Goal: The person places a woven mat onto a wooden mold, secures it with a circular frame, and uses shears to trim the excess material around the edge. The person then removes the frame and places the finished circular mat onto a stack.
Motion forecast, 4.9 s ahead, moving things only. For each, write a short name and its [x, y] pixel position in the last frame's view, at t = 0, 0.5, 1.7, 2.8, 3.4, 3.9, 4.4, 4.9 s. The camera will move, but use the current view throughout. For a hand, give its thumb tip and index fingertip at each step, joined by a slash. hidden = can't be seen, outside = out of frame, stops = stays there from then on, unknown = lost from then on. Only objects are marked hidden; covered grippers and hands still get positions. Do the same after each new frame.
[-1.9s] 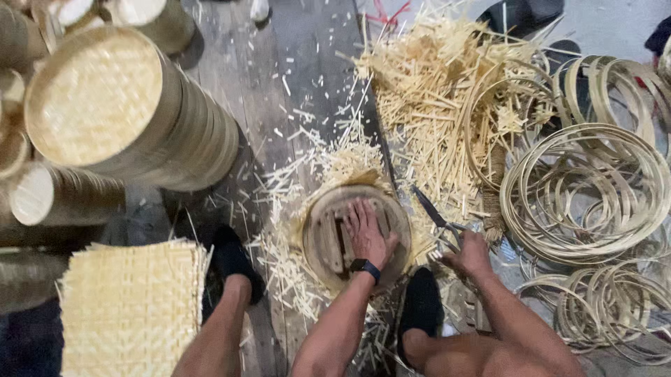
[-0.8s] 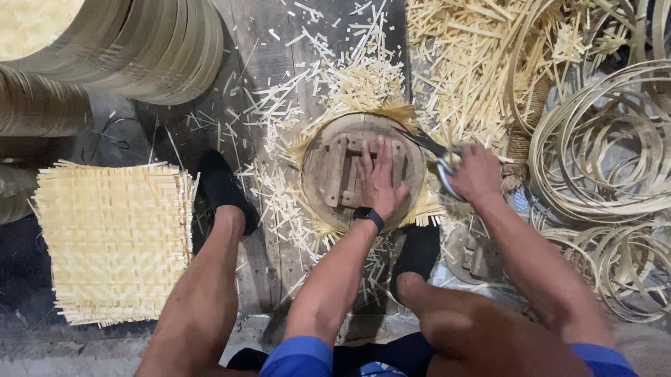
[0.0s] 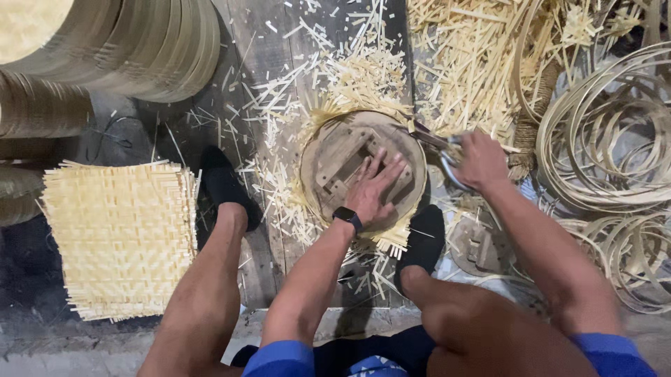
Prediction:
large metal shears: [445, 147] [433, 139] [455, 134] [434, 137] [422, 129] [419, 132] [425, 132] [435, 131]
left hand: [391, 206]/[405, 161] [409, 175]/[364, 154] [375, 221]/[382, 175] [393, 192]/[374, 142] [386, 205]/[385, 152] [402, 164]/[357, 148] [400, 183]/[366, 150] [390, 207]/[378, 160]
right hand: [438, 159]/[460, 141] [428, 158]/[450, 134] [460, 146]/[472, 140] [435, 148]/[456, 134] [431, 144]/[450, 135] [423, 145]/[444, 127] [433, 141]/[449, 140] [443, 138]/[456, 139]

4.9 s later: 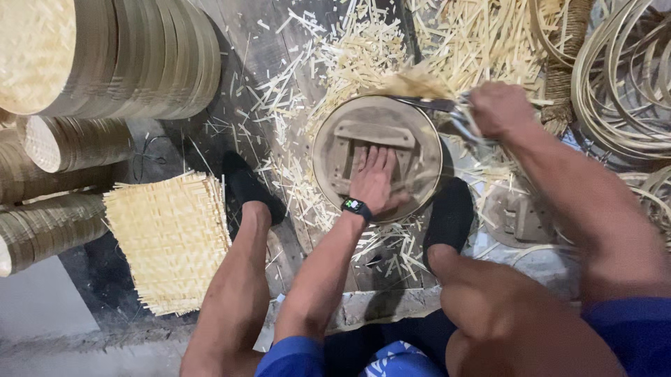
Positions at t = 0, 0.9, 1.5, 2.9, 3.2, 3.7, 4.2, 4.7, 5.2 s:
large metal shears: [455, 109] [440, 109] [516, 110] stops
round wooden mold: [377, 157] [380, 162] [383, 163] [380, 162] [376, 161] [358, 153] [455, 182] [411, 162] [369, 142]
round woven bamboo tray: [377, 157] [381, 162] [383, 164] [382, 159] [377, 159] [324, 152] [319, 130] [352, 144] [366, 108]
left hand: [408, 197]/[392, 149] [383, 211]/[401, 165] [372, 103]/[369, 101] [370, 227]/[370, 226] [376, 223]/[375, 227] [339, 216]/[322, 208] [244, 159]/[247, 150] [271, 123]/[270, 122] [392, 190]/[398, 169]
right hand: [463, 116]/[480, 115] [459, 103]/[473, 103] [444, 149]/[448, 139] [452, 166]/[454, 154] [440, 174]/[445, 170] [365, 166]/[363, 146] [484, 151]/[453, 140] [432, 182]/[420, 193] [423, 202]/[423, 202]

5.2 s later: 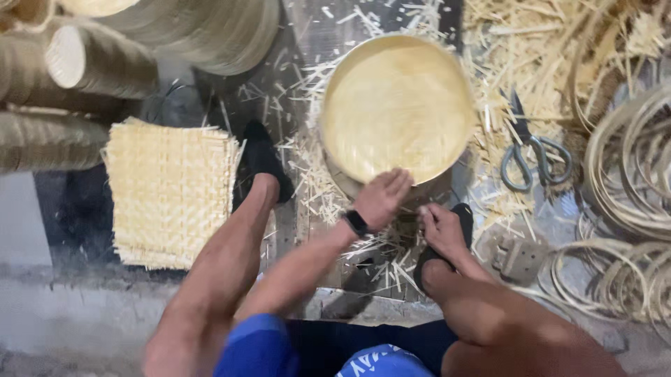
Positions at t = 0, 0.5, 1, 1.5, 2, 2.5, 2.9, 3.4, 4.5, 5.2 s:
square woven bamboo mat: [171, 192] [171, 192] [171, 192] [171, 192] [171, 192] [162, 198] [158, 204] [93, 207] [400, 139] [419, 134]
left hand: [401, 191]/[412, 173] outside [154, 15]/[146, 7] [150, 17]/[147, 13] [221, 151]/[183, 115] [228, 218]/[202, 216] [229, 216]/[200, 208] [155, 207]/[150, 207] [337, 157]/[330, 153] [359, 174]/[358, 174]
right hand: [424, 211]/[422, 213] [423, 214]/[423, 213] [423, 212]/[423, 211] [422, 211]/[423, 210] [424, 212]/[425, 210] [426, 214]/[426, 213] [427, 214]/[427, 211] [431, 213]/[432, 213] [431, 161]/[460, 137] [392, 183]/[397, 151]

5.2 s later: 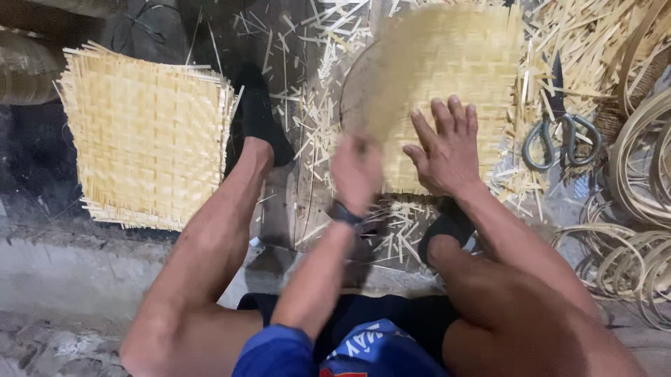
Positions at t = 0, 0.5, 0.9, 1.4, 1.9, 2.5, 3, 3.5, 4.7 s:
square woven bamboo mat: [446, 96] [388, 103] [377, 99] [386, 150] stops
thin bamboo hoop: hidden hidden outside [461, 145] [457, 169] [419, 141] hidden hidden hidden
left hand: [369, 139]/[369, 138] [327, 125]/[311, 117] [315, 120]/[299, 111] [296, 54]/[346, 48] [312, 116]/[329, 138] [288, 118]/[301, 143] [352, 135]/[359, 126] [348, 135]/[352, 130] [309, 95]/[355, 93]
right hand: [406, 151]/[415, 115] [567, 114]/[597, 98] outside [670, 216]/[623, 180] [630, 147]/[633, 106] [551, 125]/[536, 109] unknown

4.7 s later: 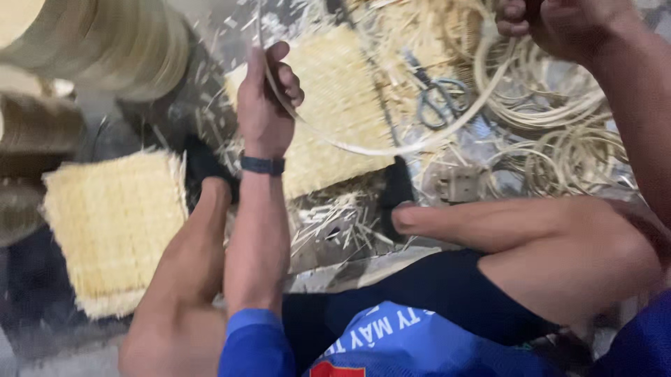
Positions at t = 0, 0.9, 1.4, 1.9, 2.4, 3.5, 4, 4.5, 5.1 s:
square woven bamboo mat: [320, 110] [320, 110] [320, 110] [320, 110] [320, 110] [340, 117] [337, 106] [335, 104] [344, 75]
thin bamboo hoop: [386, 47] [343, 77] [333, 71] [340, 94] [335, 89] [334, 104] [338, 102] [336, 102] [344, 67]
left hand: [248, 52]/[283, 48] [244, 90]/[258, 116] [373, 133]/[365, 129] [254, 88]/[268, 108] [248, 92]/[261, 109] [284, 132]/[278, 127] [284, 133]/[279, 130] [284, 135]/[278, 133] [320, 37]/[318, 35]
right hand: outside/[533, 0] outside/[482, 39] [444, 8]/[424, 23] [445, 25]/[433, 12] [423, 47]/[416, 32] [398, 89]/[398, 82] [396, 86]/[401, 78] [396, 87]/[400, 81] [333, 163]/[324, 139]

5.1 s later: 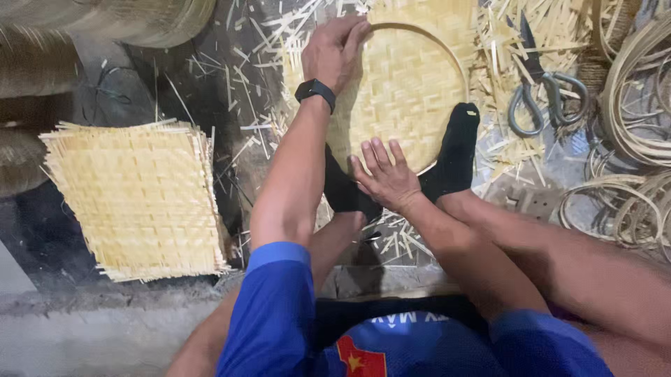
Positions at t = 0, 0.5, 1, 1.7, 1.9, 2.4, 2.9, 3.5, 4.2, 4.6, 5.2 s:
large metal shears: [540, 84] [540, 84] [540, 84] [540, 84] [540, 84] [540, 84] [540, 84] [540, 84] [540, 84] [540, 84] [535, 109]
square woven bamboo mat: [390, 96] [386, 103] [377, 96] [385, 109] [385, 111] [377, 114] [375, 114] [389, 131] [392, 129] [402, 127] [401, 134]
thin bamboo hoop: [394, 103] [388, 100] [377, 94] [384, 108] [384, 109] [375, 118] [375, 114] [390, 132] [392, 135] [399, 134] [398, 140]
left hand: [364, 33]/[361, 26] [364, 25]/[361, 34] [357, 24]/[349, 37] [306, 65]/[302, 50] [372, 122]/[382, 104] [371, 142]/[378, 125] [334, 143]/[336, 131] [308, 123]/[319, 124] [369, 134]/[332, 124] [381, 159]/[361, 119] [436, 119]/[376, 101]
right hand: [360, 184]/[354, 161] [391, 20]/[393, 31] [418, 28]/[419, 52] [332, 83]/[354, 65] [327, 73]/[338, 49] [314, 113]/[328, 99] [541, 72]/[552, 48] [471, 101]/[448, 108] [432, 122]/[447, 90] [414, 135]/[402, 97] [530, 134]/[557, 110]

